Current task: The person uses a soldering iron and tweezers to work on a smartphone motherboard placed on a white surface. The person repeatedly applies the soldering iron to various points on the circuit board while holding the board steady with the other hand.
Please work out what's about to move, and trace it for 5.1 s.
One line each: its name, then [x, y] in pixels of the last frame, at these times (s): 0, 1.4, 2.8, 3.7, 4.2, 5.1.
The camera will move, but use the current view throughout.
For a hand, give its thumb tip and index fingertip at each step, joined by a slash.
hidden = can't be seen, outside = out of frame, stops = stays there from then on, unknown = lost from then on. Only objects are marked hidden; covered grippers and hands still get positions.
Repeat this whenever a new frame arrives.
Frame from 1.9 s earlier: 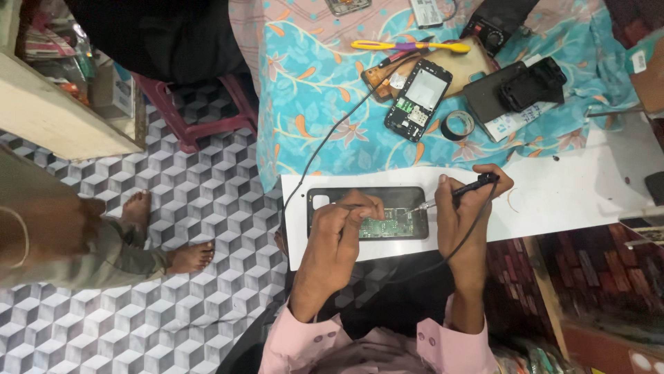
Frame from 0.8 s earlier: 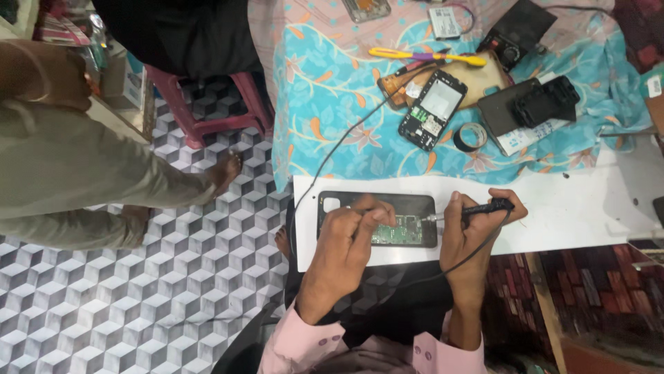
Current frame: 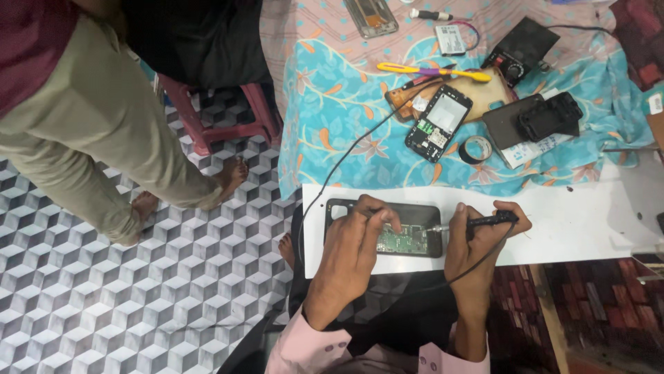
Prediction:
right hand: [461, 207]/[488, 206] [457, 207]/[484, 205] [455, 205]/[456, 223] [456, 210]/[480, 208] [467, 214]/[465, 226] [465, 210]/[488, 215]

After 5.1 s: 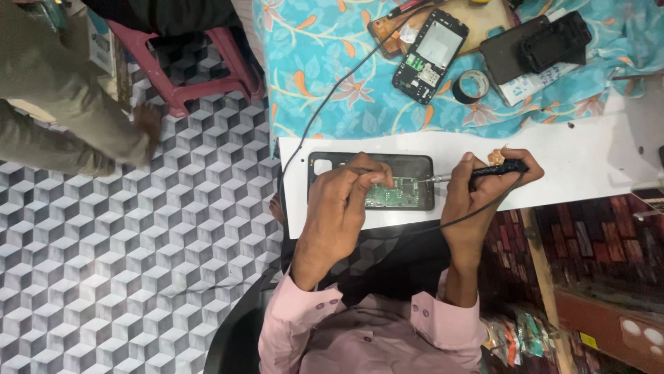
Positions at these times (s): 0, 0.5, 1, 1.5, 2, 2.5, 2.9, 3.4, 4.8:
right hand: [468, 157]/[493, 160] [471, 154]/[500, 155] [470, 159]/[500, 155] [470, 159]/[494, 154] [468, 157]/[490, 158] [473, 159]/[491, 156] [466, 158]/[456, 186] [453, 167]/[444, 185] [460, 163]/[448, 180]

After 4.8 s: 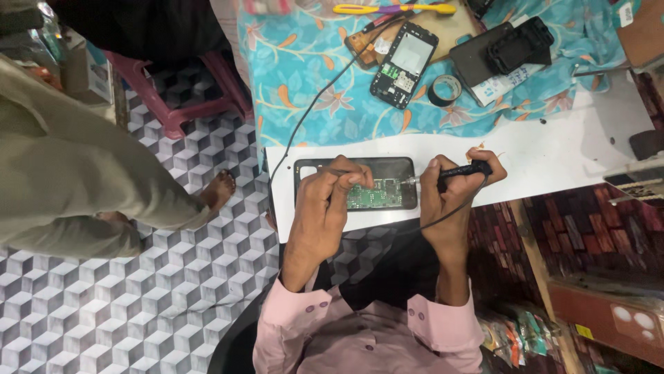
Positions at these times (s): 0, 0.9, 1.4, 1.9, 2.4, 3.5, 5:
black soldering iron: [446, 173] [449, 176] [444, 177] [446, 174] [450, 170] [445, 156] [440, 170]
right hand: [431, 165]/[423, 182] [439, 161]/[432, 185] [428, 167]/[422, 188] [432, 160]/[429, 182] [433, 156]/[430, 187] [427, 144]/[463, 133] [424, 160]/[420, 175]

